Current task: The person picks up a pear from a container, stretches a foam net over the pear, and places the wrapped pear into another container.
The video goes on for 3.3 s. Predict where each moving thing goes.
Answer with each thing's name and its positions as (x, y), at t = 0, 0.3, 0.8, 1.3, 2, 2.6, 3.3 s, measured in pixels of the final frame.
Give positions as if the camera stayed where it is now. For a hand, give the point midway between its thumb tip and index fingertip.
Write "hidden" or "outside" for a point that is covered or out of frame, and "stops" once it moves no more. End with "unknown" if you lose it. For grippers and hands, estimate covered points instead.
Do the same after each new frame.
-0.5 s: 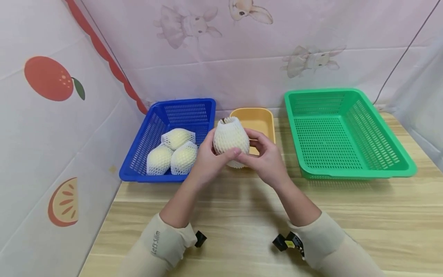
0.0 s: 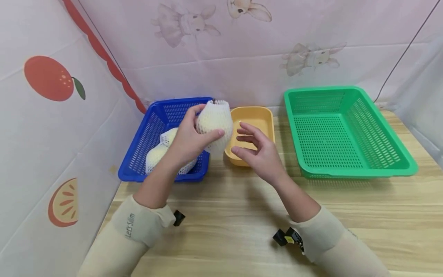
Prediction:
pear wrapped in white foam net: (215, 125) (199, 115) (190, 107) (188, 116) (196, 120) stops
left hand: (212, 117) (199, 107) (188, 104) (184, 116) (196, 117) (197, 120) (197, 114)
right hand: (232, 137) (235, 139) (240, 145) (244, 147) (242, 163) (249, 160) (244, 161)

